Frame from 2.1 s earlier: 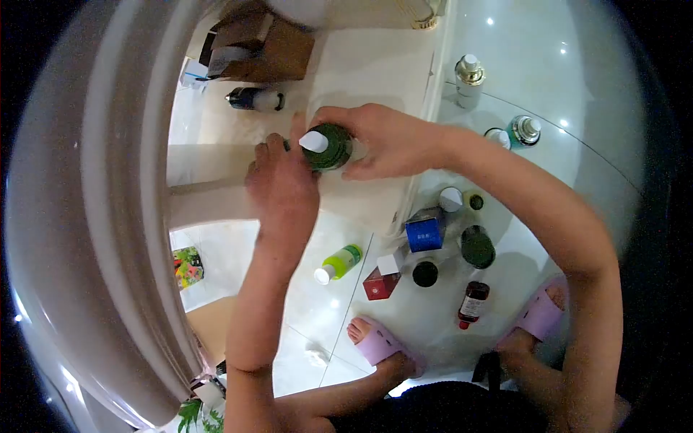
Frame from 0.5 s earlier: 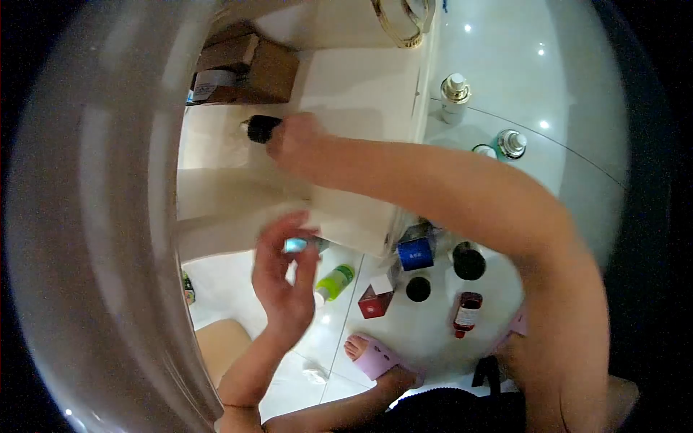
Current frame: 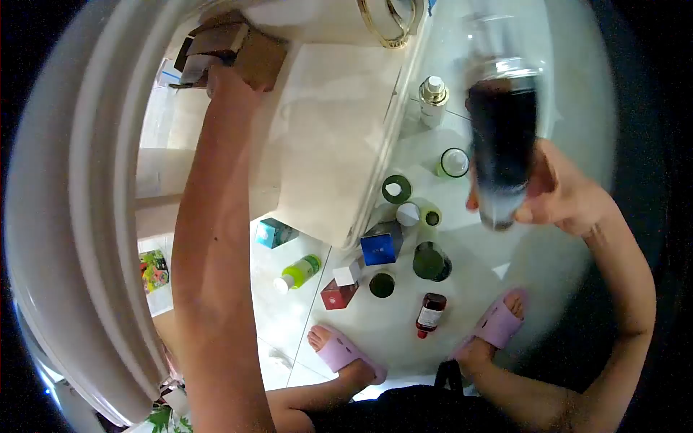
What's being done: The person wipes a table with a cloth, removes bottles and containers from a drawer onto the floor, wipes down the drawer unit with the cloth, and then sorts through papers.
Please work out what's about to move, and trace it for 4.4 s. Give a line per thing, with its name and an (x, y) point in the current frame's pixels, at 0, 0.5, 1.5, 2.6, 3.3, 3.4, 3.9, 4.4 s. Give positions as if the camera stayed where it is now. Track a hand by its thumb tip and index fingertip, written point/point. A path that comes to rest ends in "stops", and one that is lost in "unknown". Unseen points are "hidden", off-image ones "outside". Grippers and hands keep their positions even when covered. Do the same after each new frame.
black gradient pump bottle: (502, 135) (510, 88) (565, 161) stops
open brown cardboard box: (233, 54) (277, 83) (229, 283) (240, 276) stops
blue cleaning cloth: hidden hidden hidden (253, 72) outside (252, 18) (274, 39) (317, 42)
left hand: (221, 43)/(234, 55) (253, 112)/(246, 106) (220, 308)/(213, 300) (313, 144)/(311, 124) (315, 135)/(303, 120) (312, 140)/(302, 122) (314, 147)/(302, 129) (314, 146)/(306, 128)
right hand: (519, 219)/(472, 120) (496, 113)/(493, 84) outside (231, 83)/(229, 72) (278, 21)/outside (248, 36)/(228, 17) (289, 62)/(270, 37) (321, 53)/(308, 54)

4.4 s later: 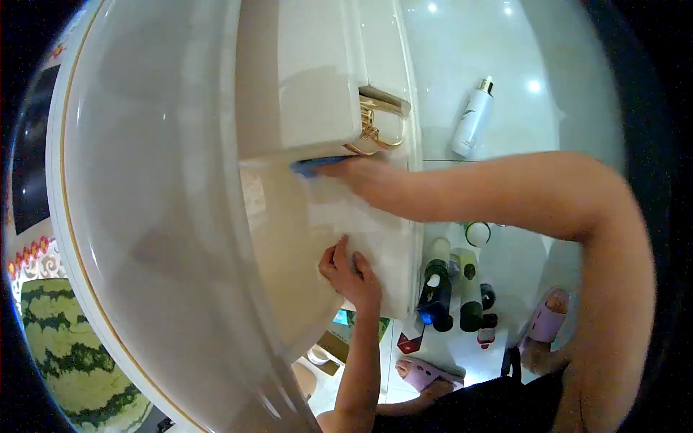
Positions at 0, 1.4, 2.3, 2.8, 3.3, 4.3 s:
blue cleaning cloth: (317, 166) (377, 190) (343, 294) (317, 336) (261, 345) (263, 292)
left hand: (356, 255)/(342, 239) (352, 262)/(344, 247) (309, 371)/(305, 363) (280, 371)/(267, 359) (313, 391)/(286, 406) (350, 370)/(328, 371)
right hand: (328, 181)/(314, 179) (389, 244)/(376, 211) (354, 309)/(344, 306) (292, 337)/(284, 323) (280, 360)/(270, 355) (282, 238)/(259, 225)

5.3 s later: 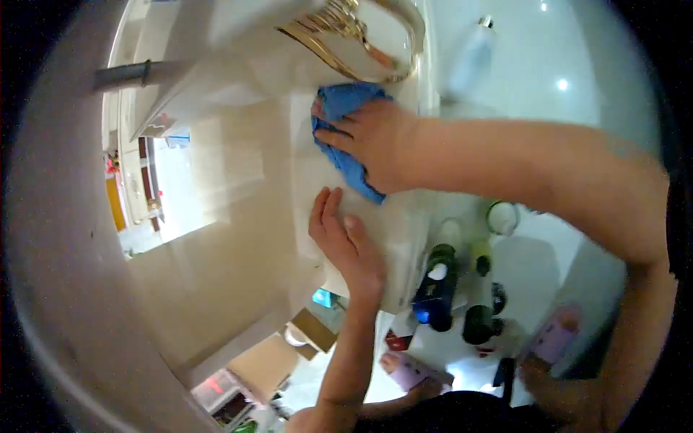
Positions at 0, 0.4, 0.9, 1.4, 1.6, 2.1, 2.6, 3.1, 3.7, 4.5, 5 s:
blue cleaning cloth: (349, 130) (242, 135) (230, 175) (311, 166) (386, 132) (390, 167) (342, 250) (414, 290) (426, 296) (442, 302) (460, 292)
teal bottle with silver pump: (538, 190) (538, 190) (538, 190) (538, 190) (538, 190) (538, 190) (538, 190) (538, 190) (538, 190) (538, 190) (533, 203)
left hand: (353, 212)/(337, 189) (344, 225)/(327, 207) (344, 237)/(336, 221) (313, 237)/(316, 227) (313, 232)/(314, 222) (330, 281)/(331, 267) (310, 336)/(310, 328) (305, 316)/(304, 305) (334, 316)/(327, 302) (459, 268)/(463, 225) (479, 251)/(508, 202)
right hand: (355, 161)/(329, 136) (225, 168)/(219, 144) (226, 206)/(218, 194) (333, 207)/(318, 194) (379, 189)/(363, 153) (358, 211)/(353, 174) (343, 289)/(328, 267) (378, 313)/(351, 300) (394, 300)/(389, 293) (540, 234)/(533, 157) (535, 233)/(505, 191)

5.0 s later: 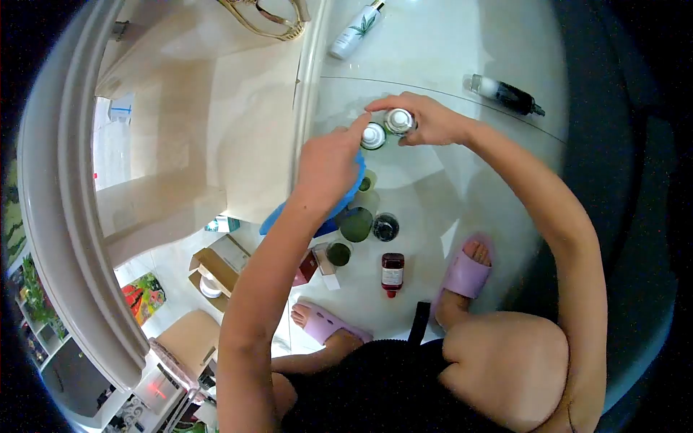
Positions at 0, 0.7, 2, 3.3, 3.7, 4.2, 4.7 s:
blue cleaning cloth: (338, 195) (352, 175) (357, 201) (274, 240) (209, 153) (190, 105) (266, 86)
teal bottle with silver pump: (398, 121) (445, 131) (438, 127) stops
green bottle with white pump: (372, 136) (372, 136) (453, 210) (465, 194) stops
left hand: (351, 159)/(368, 113) (413, 165)/(423, 143) (338, 199)/(339, 162) (253, 299)/(250, 251) (243, 248)/(237, 231) (263, 195)/(255, 177) (264, 189)/(257, 171)
right hand: (405, 145)/(366, 107) (446, 157)/(422, 113) (453, 218)/(457, 190) (280, 237)/(292, 241) (221, 193)/(213, 177) (183, 143)/(177, 132) (273, 117)/(283, 79)

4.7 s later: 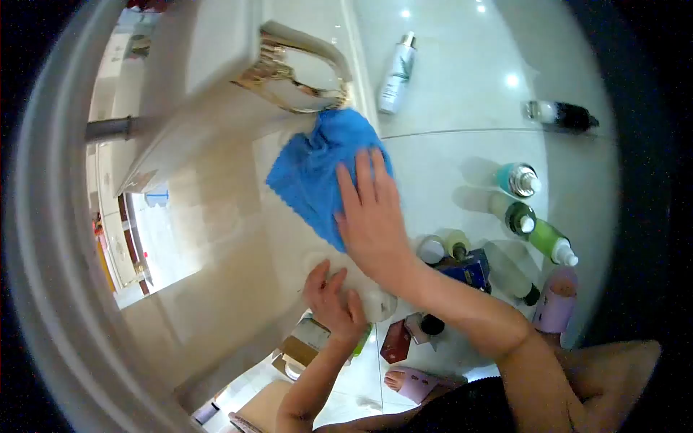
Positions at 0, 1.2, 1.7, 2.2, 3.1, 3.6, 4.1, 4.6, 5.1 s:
blue cleaning cloth: (327, 173) hidden (274, 312) (261, 261) (244, 159) (225, 178) (207, 331) (277, 292) (209, 205)
left hand: (351, 286)/(339, 268) (339, 355)/(335, 347) (295, 375)/(285, 374) (337, 355)/(330, 342) (337, 277)/(321, 256) (338, 289)/(322, 274) (379, 310)/(367, 301) (402, 319)/(404, 312) (384, 317)/(381, 307)
right hand: (344, 207)/(346, 164) (389, 301)/(361, 304) (310, 333)/(289, 322) (369, 304)/(344, 291) (240, 181)/(228, 167) (234, 198)/(226, 188) (235, 374)/(215, 363) (307, 305)/(294, 293) (229, 233)/(215, 220)

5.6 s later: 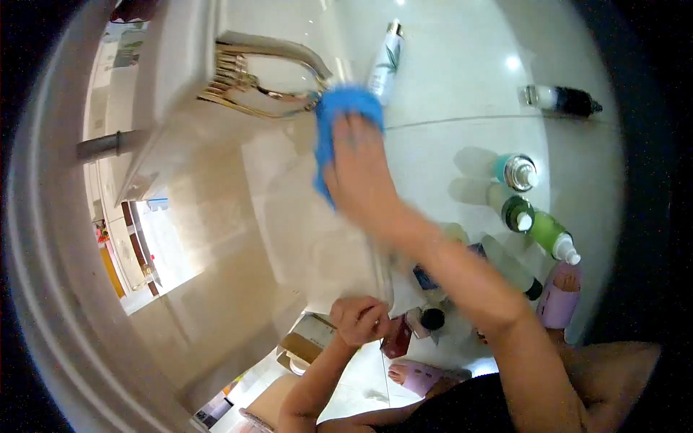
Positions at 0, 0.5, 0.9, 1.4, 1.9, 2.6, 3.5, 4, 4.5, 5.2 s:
blue cleaning cloth: (346, 130) (343, 165) (365, 274) (304, 295) (266, 306) (278, 178) (314, 142) (179, 168) (170, 167) (144, 79)
left hand: (380, 308)/(383, 307) (374, 313)/(374, 311) (333, 353)/(333, 350) (332, 365)/(327, 363) (365, 374)/(356, 378) (324, 306)/(321, 294) (340, 271)/(332, 258) (341, 273)/(331, 257) (344, 273)/(335, 259) (344, 214)/(318, 193)
right hand: (334, 160)/(343, 122) (347, 212)/(340, 170) (365, 305)/(362, 277) (390, 311)/(360, 317) (313, 304)/(291, 295) (276, 210)/(262, 186) (344, 151)/(333, 119) (205, 178)/(192, 174) (203, 168)/(194, 171) (166, 144)/(166, 135)

